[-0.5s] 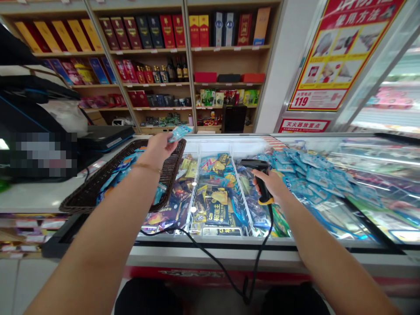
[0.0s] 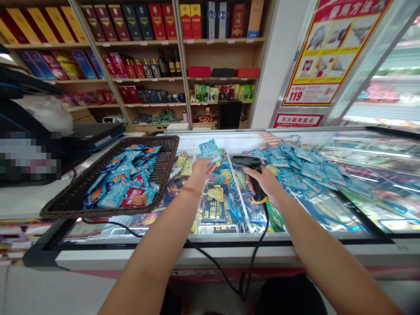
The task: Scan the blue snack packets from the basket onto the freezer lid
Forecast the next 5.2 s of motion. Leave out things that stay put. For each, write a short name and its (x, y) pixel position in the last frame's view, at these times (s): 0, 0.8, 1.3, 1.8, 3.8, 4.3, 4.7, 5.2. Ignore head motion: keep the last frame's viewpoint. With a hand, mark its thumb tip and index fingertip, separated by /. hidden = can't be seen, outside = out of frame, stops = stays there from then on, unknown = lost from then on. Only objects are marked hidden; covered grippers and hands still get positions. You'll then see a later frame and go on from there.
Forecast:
black and yellow barcode scanner: (254, 172) (248, 176) (299, 162) (354, 171) (252, 170) (250, 171) (249, 172) (252, 169)
blue snack packet: (210, 151) (211, 157) (255, 148) (307, 149) hidden hidden hidden hidden
blue snack packet: hidden hidden hidden hidden hidden hidden (160, 152) (187, 120)
left hand: (213, 157)/(207, 154) (215, 161)/(210, 161) (255, 155)/(250, 154) (315, 149)/(306, 146) (171, 158)/(163, 161) (166, 172)/(167, 156) (165, 154)/(163, 155) (175, 116)/(175, 124)
right hand: (242, 169)/(248, 174) (238, 175)/(244, 182) (288, 158)/(292, 165) (342, 164)/(342, 168) (243, 166)/(247, 170) (240, 169)/(244, 172) (240, 168)/(244, 172) (245, 165)/(245, 168)

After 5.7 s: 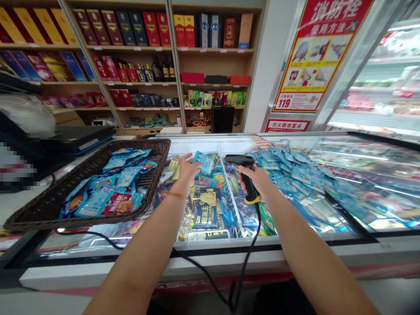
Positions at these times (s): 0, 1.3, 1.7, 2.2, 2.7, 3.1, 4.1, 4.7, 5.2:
black and yellow barcode scanner: (245, 171) (272, 165) (359, 172) (313, 169) (248, 166) (246, 174) (244, 176) (244, 177) (263, 170)
blue snack packet: (203, 162) (223, 156) (291, 153) hidden hidden hidden hidden hidden hidden
blue snack packet: hidden hidden hidden hidden hidden (128, 178) (210, 159) (210, 158) (229, 157)
left hand: (205, 161)/(194, 154) (218, 155)/(214, 150) (292, 151)/(286, 147) (253, 146)/(251, 143) unknown
right hand: (237, 167)/(238, 170) (262, 162)/(266, 171) (346, 164)/(344, 169) (301, 165)/(305, 171) (240, 163)/(241, 167) (238, 172)/(239, 174) (235, 174)/(238, 176) (235, 175)/(241, 182) (254, 166)/(258, 172)

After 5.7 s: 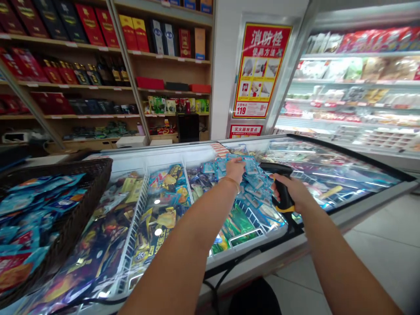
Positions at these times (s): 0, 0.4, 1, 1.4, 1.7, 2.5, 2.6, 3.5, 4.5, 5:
black and yellow barcode scanner: (280, 179) (256, 181) (195, 182) (186, 191) (186, 192) (187, 194) (185, 195) (186, 196) (185, 194) (247, 171)
blue snack packet: (71, 198) (71, 198) (71, 177) (71, 160) (71, 145) (154, 181) (157, 181) (153, 185) (151, 180) hidden
left hand: (249, 161)/(243, 157) (211, 158)/(209, 152) (90, 193)/(88, 188) (84, 193)/(82, 192) (78, 148)/(82, 144) (157, 185)/(155, 180) (158, 190)/(157, 180) (160, 184)/(149, 182) (155, 180)/(152, 178) unknown
right hand: (270, 175)/(273, 179) (246, 178)/(248, 184) (187, 179)/(190, 183) (176, 190)/(182, 194) (176, 191)/(182, 193) (173, 194)/(183, 195) (172, 195)/(182, 196) (173, 195)/(184, 198) (173, 196)/(183, 199) (239, 167)/(243, 174)

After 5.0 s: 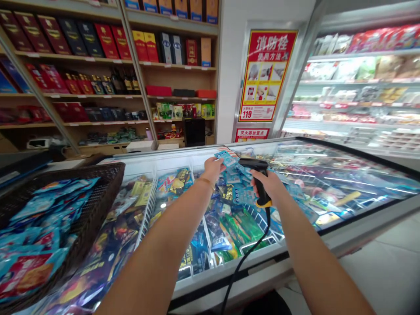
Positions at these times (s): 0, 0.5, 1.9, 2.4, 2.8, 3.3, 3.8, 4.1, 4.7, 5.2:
black and yellow barcode scanner: (258, 175) (264, 174) (203, 195) (206, 194) (202, 196) (203, 197) (203, 198) (203, 198) (202, 198) (199, 201)
blue and red snack packet: hidden hidden (95, 172) (168, 179) (167, 190) (169, 186) (168, 190) (175, 199) (169, 192) (164, 183)
right hand: (250, 171)/(254, 178) (255, 170)/(260, 177) (193, 195)/(201, 202) (197, 191)/(204, 197) (193, 195)/(200, 201) (193, 196)/(199, 201) (192, 196)/(199, 200) (192, 197)/(200, 200) (192, 198)/(199, 201) (186, 201)/(197, 204)

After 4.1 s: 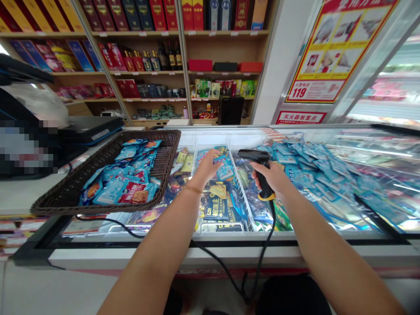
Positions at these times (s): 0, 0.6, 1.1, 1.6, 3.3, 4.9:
black and yellow barcode scanner: (259, 166) (258, 166) (257, 168) (253, 170) (306, 152) (260, 160)
blue and red snack packet: (223, 166) (221, 158) (214, 150) (216, 149) hidden hidden
left hand: (221, 164)/(220, 154) (217, 162)/(220, 148) (214, 157)/(213, 155) (217, 153)/(213, 157) (228, 135)/(228, 133) (198, 147)/(204, 143)
right hand: (249, 163)/(254, 168) (249, 164)/(254, 170) (245, 166)/(252, 171) (242, 171)/(249, 174) (293, 146)/(299, 156) (251, 157)/(257, 164)

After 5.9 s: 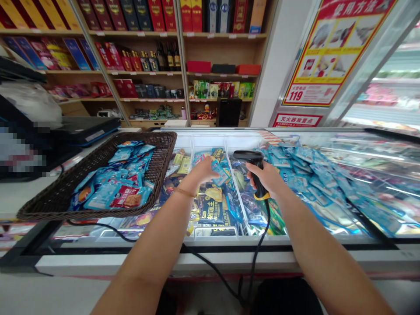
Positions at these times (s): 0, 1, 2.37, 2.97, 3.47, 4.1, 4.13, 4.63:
black and yellow barcode scanner: (254, 168) (244, 171) (305, 163) (248, 169) (250, 170) (257, 167) (258, 165) (261, 166)
blue snack packet: (219, 171) (207, 151) hidden hidden hidden hidden hidden hidden
blue snack packet: hidden hidden hidden hidden (142, 149) (191, 126) (199, 127) (220, 158)
left hand: (220, 176)/(215, 164) (205, 150)/(203, 147) unknown
right hand: (243, 164)/(251, 169) (235, 174)/(242, 178) (292, 159)/(297, 167) (239, 166)/(244, 172) (240, 168)/(246, 174) (247, 163)/(254, 170) (248, 162)/(255, 170) (249, 161)/(256, 167)

